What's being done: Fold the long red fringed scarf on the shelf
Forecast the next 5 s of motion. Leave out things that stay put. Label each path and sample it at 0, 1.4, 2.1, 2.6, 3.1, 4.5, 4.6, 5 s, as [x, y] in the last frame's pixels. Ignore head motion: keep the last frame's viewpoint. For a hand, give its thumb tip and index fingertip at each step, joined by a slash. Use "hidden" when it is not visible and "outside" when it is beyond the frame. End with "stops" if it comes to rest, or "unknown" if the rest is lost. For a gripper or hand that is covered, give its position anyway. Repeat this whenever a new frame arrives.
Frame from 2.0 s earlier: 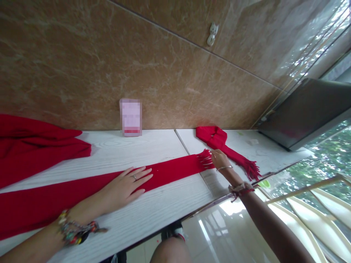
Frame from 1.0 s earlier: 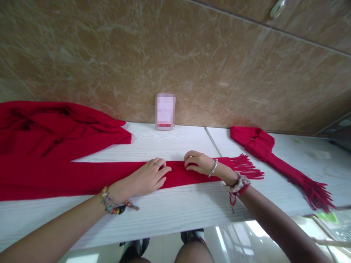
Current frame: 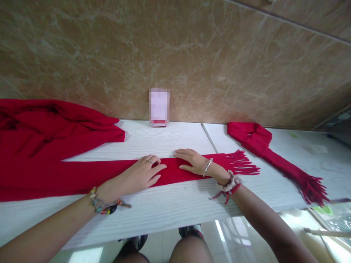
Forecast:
long red fringed scarf: [118, 170] [116, 173] [113, 169] [119, 169] [119, 168] [103, 170] [115, 174] [90, 176]
left hand: [158, 173]/[165, 168] [120, 186]/[128, 190] [153, 185]/[161, 167] [158, 181]/[166, 165] [157, 180]/[165, 166] [146, 182]/[152, 159] [124, 180]/[132, 158] [49, 191]/[69, 173]
right hand: [179, 166]/[172, 157] [176, 179]/[168, 182] [181, 186]/[169, 180] [177, 167]/[170, 155] [220, 162]/[214, 157] [158, 164]/[154, 149] [149, 167]/[145, 152] [103, 193]/[95, 182]

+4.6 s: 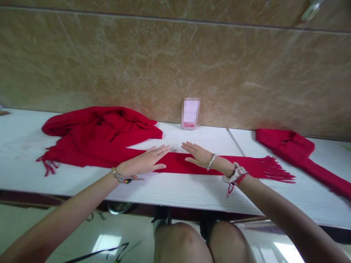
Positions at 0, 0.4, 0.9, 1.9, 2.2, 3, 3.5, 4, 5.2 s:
long red fringed scarf: [159, 161] [143, 160] [140, 161] [138, 160] [138, 161] [144, 162] [152, 162] [160, 160] [163, 158]
left hand: [166, 166]/[171, 151] [122, 166]/[130, 157] [97, 155]/[119, 152] [96, 160]/[117, 157] [94, 164]/[116, 160] [134, 165]/[141, 153] [133, 164]/[139, 152] [163, 164]/[165, 151] [200, 171]/[206, 161]
right hand: [184, 160]/[179, 148] [152, 173]/[146, 165] [158, 165]/[144, 164] [157, 169]/[145, 169] [157, 172]/[145, 171] [149, 163]/[148, 150] [174, 171]/[174, 157] [174, 167]/[175, 154] [251, 168]/[248, 159]

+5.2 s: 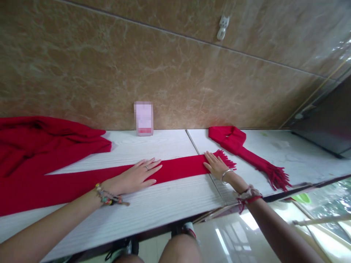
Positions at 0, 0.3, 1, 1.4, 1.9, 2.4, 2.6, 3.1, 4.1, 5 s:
long red fringed scarf: [110, 175] [99, 182] [95, 185] [96, 185] [97, 183] [97, 183] [97, 183] [96, 179] [113, 177] [107, 178]
left hand: [155, 181]/[163, 167] [102, 195]/[114, 176] [75, 197]/[86, 196] [92, 191]/[106, 180] [98, 194]/[112, 178] [96, 195]/[112, 179] [95, 196]/[111, 180] [156, 165]/[161, 160] [177, 163]/[176, 163] [180, 159]/[179, 161]
right hand: [205, 164]/[203, 156] [194, 159]/[191, 151] [115, 187]/[117, 190] [115, 190]/[108, 190] [116, 190]/[113, 175] [178, 171]/[172, 161] [204, 165]/[198, 162] [177, 164]/[172, 161] [186, 171]/[186, 172] [182, 172]/[180, 171]

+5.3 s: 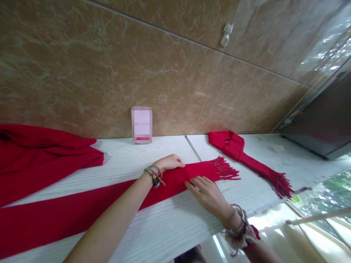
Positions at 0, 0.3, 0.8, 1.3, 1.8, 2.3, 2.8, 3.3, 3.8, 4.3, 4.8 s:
long red fringed scarf: [98, 201] [98, 200] [97, 203] [97, 206] [92, 207] [84, 210] [50, 216] [49, 212] [67, 202] [81, 201] [84, 201]
left hand: [185, 168]/[183, 170] [188, 164]/[184, 165] [185, 169]/[189, 163] [183, 175]/[190, 169] [183, 169]/[185, 168] [182, 160]/[182, 158] [172, 150]/[173, 149] [155, 165]/[161, 159] [153, 166]/[152, 163] [157, 172]/[155, 162] [166, 173]/[164, 163]
right hand: [190, 187]/[185, 185] [197, 187]/[188, 182] [195, 190]/[188, 184] [201, 192]/[189, 187] [196, 181]/[192, 173] [189, 167]/[187, 170] [185, 155]/[183, 154] [188, 143]/[186, 142] [184, 160]/[184, 162] [183, 164]/[181, 156] [174, 165]/[171, 161]

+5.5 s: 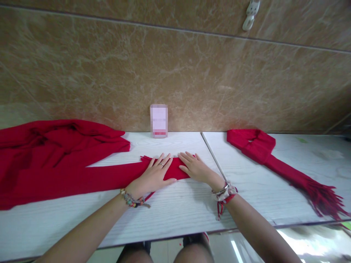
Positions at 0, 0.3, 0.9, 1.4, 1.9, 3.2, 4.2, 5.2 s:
long red fringed scarf: [112, 178] [110, 178] [110, 178] [114, 175] [119, 174] [128, 172] [126, 172] [125, 168]
left hand: [175, 180]/[173, 160] [175, 182]/[171, 159] [169, 173]/[166, 157] unknown
right hand: [180, 166]/[177, 157] [179, 169]/[177, 155] [178, 172]/[176, 157] [189, 166]/[186, 153] [213, 165]/[206, 154] [187, 163]/[181, 153] [220, 151]/[216, 145] [195, 158]/[191, 149]

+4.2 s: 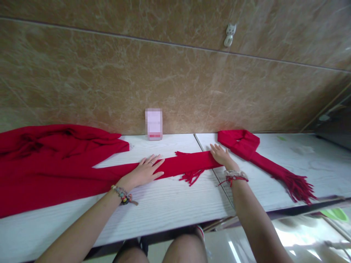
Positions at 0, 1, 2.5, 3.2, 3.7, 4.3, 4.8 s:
long red fringed scarf: [123, 174] [122, 170] [113, 174] [112, 172] [114, 174] stops
left hand: [162, 173]/[164, 161] [152, 180]/[156, 161] [149, 182]/[156, 166] [127, 179]/[148, 170] [116, 188]/[147, 175] [147, 186]/[151, 169] [143, 196]/[153, 177]
right hand: [211, 151]/[208, 145] [189, 157]/[185, 149] [170, 174]/[163, 169] [160, 173]/[153, 172] [161, 176]/[153, 176] [159, 183]/[153, 169] [162, 181]/[158, 167]

